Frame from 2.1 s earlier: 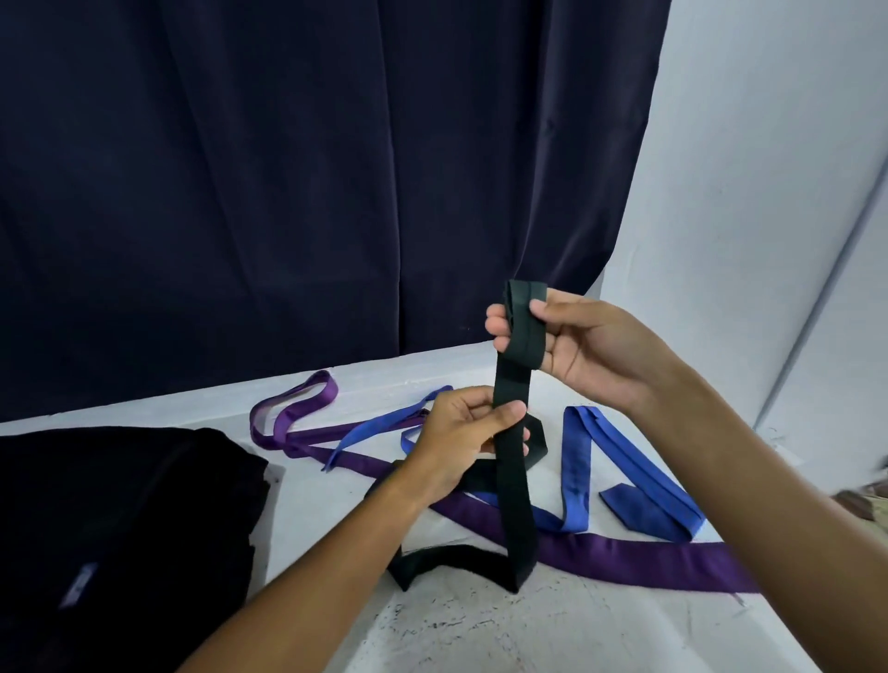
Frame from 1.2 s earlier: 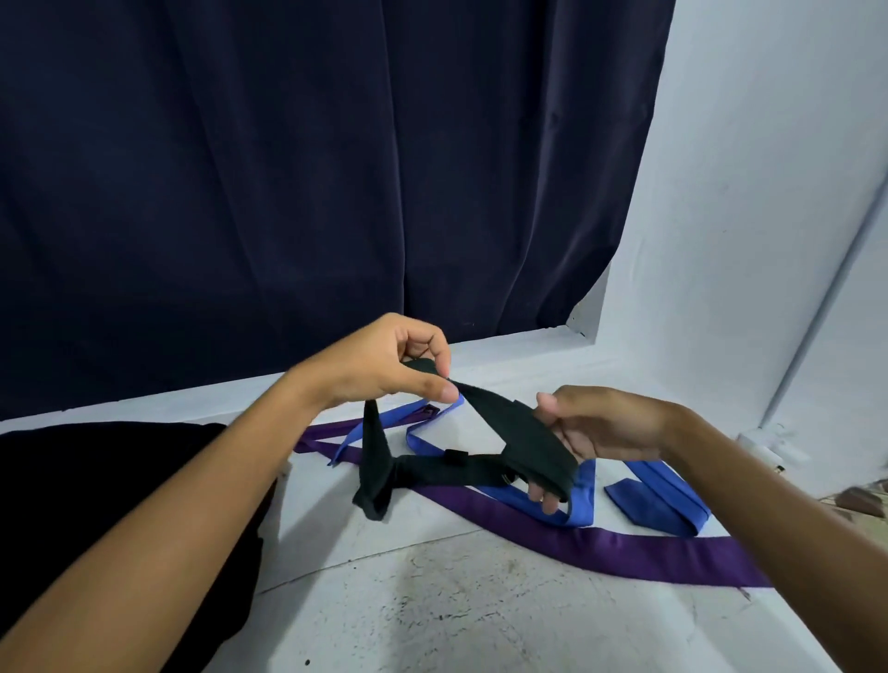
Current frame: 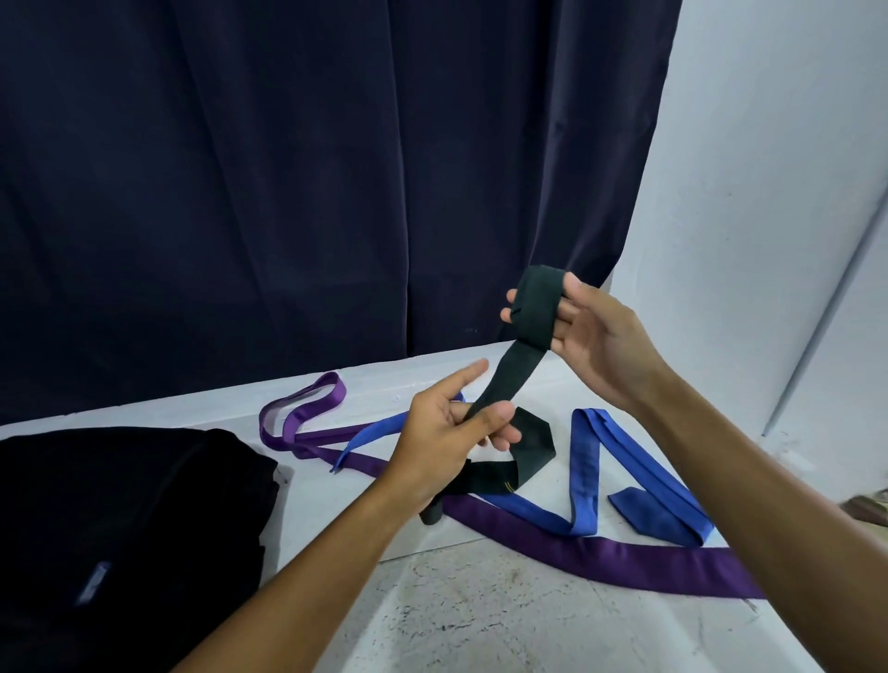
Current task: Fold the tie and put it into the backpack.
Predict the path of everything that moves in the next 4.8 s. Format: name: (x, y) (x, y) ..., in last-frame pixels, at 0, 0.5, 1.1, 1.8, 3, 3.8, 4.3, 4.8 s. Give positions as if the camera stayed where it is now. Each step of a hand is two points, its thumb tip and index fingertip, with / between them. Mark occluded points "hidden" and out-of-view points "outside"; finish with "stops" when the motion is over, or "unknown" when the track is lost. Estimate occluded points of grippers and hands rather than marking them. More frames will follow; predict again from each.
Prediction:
dark green tie: (530, 330) (525, 460) (619, 273) (562, 310) (561, 310) (520, 429) (554, 360) (559, 212)
left hand: (510, 405)/(503, 365) (458, 338)/(479, 386) (299, 257)/(358, 314) (531, 382)/(534, 325) (501, 375)/(499, 379) (475, 322)/(478, 345) (466, 391)/(468, 389) (472, 311)/(473, 339)
right hand: (560, 277)/(518, 284) (512, 389)/(505, 477) (737, 240)/(662, 274) (640, 227)/(542, 271) (622, 239)/(537, 275) (525, 366)/(503, 442) (581, 343)/(537, 376) (643, 118)/(551, 154)

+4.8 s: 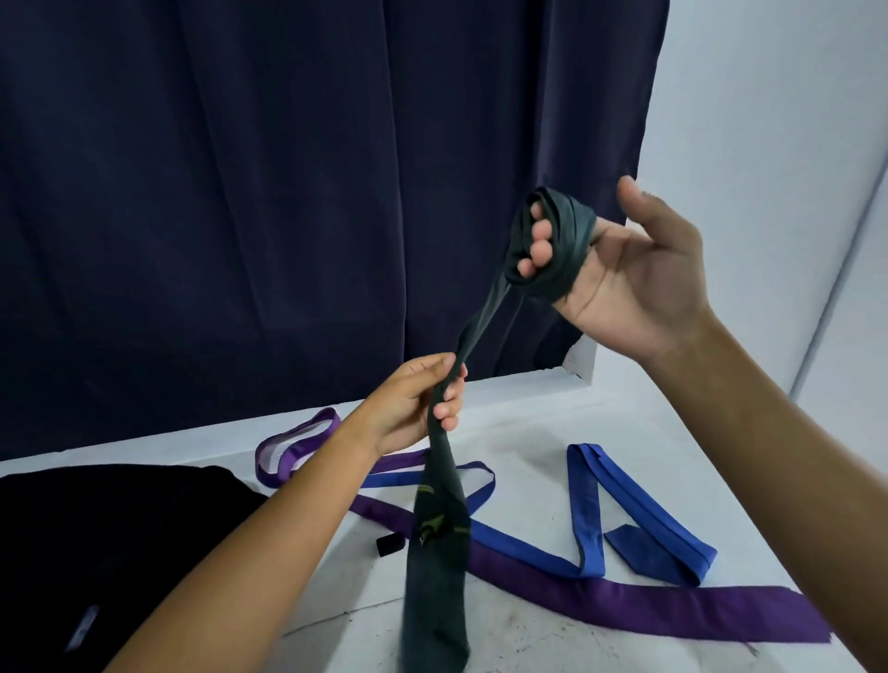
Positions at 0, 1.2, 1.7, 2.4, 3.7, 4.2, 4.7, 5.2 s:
dark green tie: (544, 264) (516, 375) (519, 462) (516, 387) (498, 427) (466, 474) (475, 534) (501, 531)
left hand: (466, 352)/(468, 378) (478, 355)/(494, 343) (471, 363)/(466, 424) (527, 451)/(514, 405) (489, 490)/(501, 477) (458, 420)/(467, 408) (419, 429)/(454, 463) (460, 479)/(497, 506)
right hand: (613, 188)/(534, 216) (548, 283)/(519, 353) (526, 448)/(518, 501) (531, 315)/(472, 362) (521, 345)/(484, 366) (514, 421)/(456, 462) (512, 487)/(442, 527) (525, 464)/(469, 486)

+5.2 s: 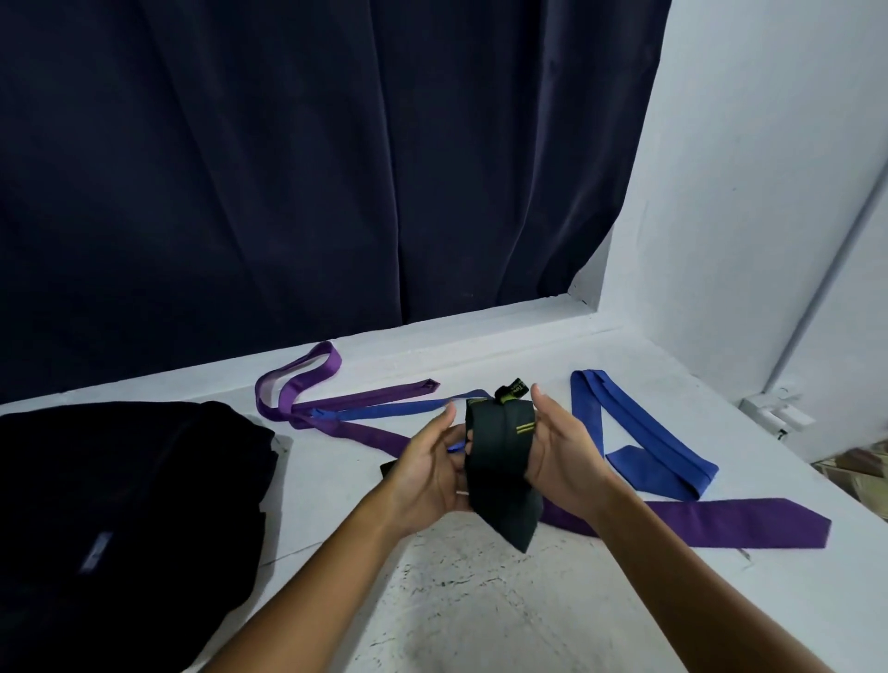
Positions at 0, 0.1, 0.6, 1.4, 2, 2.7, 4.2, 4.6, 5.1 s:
dark green tie: (501, 455) (502, 448) (497, 434) (503, 408) (493, 413) (490, 430) (455, 447) (456, 440) (462, 446)
left hand: (459, 406)/(497, 432) (468, 422)/(498, 439) (498, 473)/(505, 451) (469, 473)/(480, 466) (473, 457)/(482, 454) (426, 400)/(438, 392) (470, 437)/(470, 414) (473, 431)/(465, 413) (474, 425)/(462, 407)
right hand: (526, 389)/(468, 413) (516, 402)/(472, 418) (505, 393)/(478, 404) (516, 348)/(486, 343) (517, 348)/(473, 376) (486, 444)/(465, 426) (459, 461)/(432, 433) (464, 455)/(437, 437) (503, 380)/(449, 425)

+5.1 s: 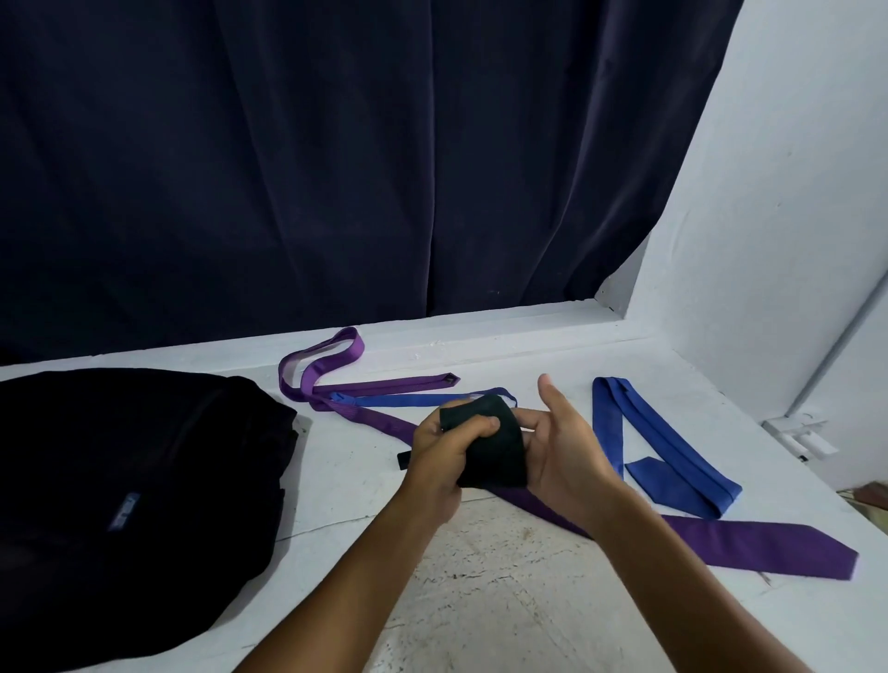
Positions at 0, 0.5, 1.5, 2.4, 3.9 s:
dark green tie: (487, 443) (486, 461) (475, 440) (466, 440) (450, 433)
left hand: (501, 423)/(489, 404) (511, 449)/(499, 424) (490, 422)/(479, 404) (482, 426)/(473, 409) (468, 409)/(450, 397)
right hand: (534, 380)/(475, 420) (536, 396)/(472, 426) (531, 387)/(492, 410) (532, 391)/(500, 406) (547, 408)/(516, 403)

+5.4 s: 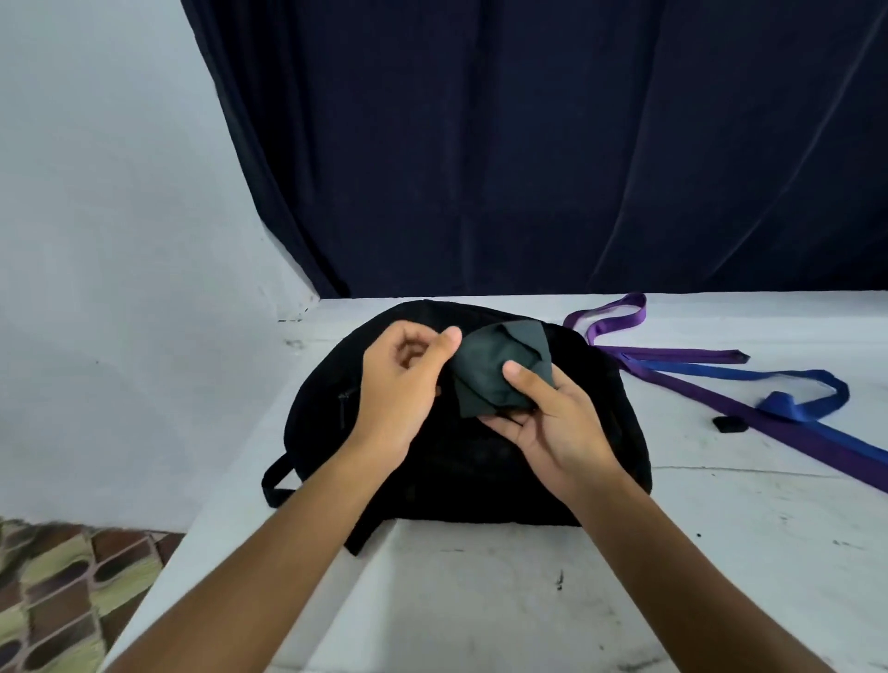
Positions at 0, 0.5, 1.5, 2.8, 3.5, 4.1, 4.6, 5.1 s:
dark green tie: (499, 366) (445, 452) (388, 359) (372, 385) hidden hidden hidden hidden
blue tie: (819, 427) (819, 427) (819, 427) (819, 427) (819, 427) (819, 427) (867, 506) (839, 441)
black backpack: (465, 430) (482, 412) (470, 414) (472, 427) (440, 404) stops
left hand: (456, 331)/(445, 346) (449, 365)/(427, 346) (407, 255)/(379, 276) (419, 296)/(390, 306) (705, 367)/(677, 357) (852, 465)/(838, 437) (862, 462)/(853, 438) outside
right hand: (504, 368)/(495, 351) (432, 449)/(441, 430) (388, 349)/(424, 340) (384, 384)/(388, 393) (818, 391)/(794, 391) (878, 469)/(852, 457) outside/(865, 454) outside

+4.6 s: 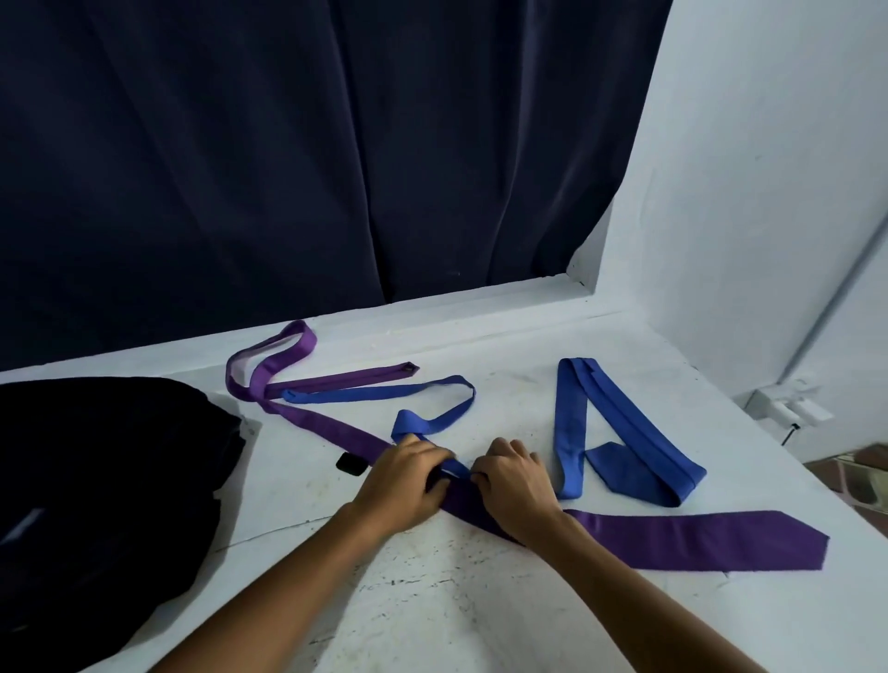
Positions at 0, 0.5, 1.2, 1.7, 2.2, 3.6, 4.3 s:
blue tie: (562, 472) (520, 450) (453, 392) (529, 482) (477, 457) (497, 444) (491, 452)
left hand: (449, 476)/(454, 448) (457, 410)/(436, 427) (399, 252)/(438, 275) (305, 341)/(293, 363) (427, 320)/(462, 379) (487, 438)/(514, 485) (407, 347)/(485, 376)
right hand: (473, 463)/(469, 461) (492, 423)/(505, 449) (454, 404)/(442, 424) (525, 413)/(506, 431) (504, 430)/(490, 444) (544, 317)/(553, 272) (572, 345)/(569, 306)

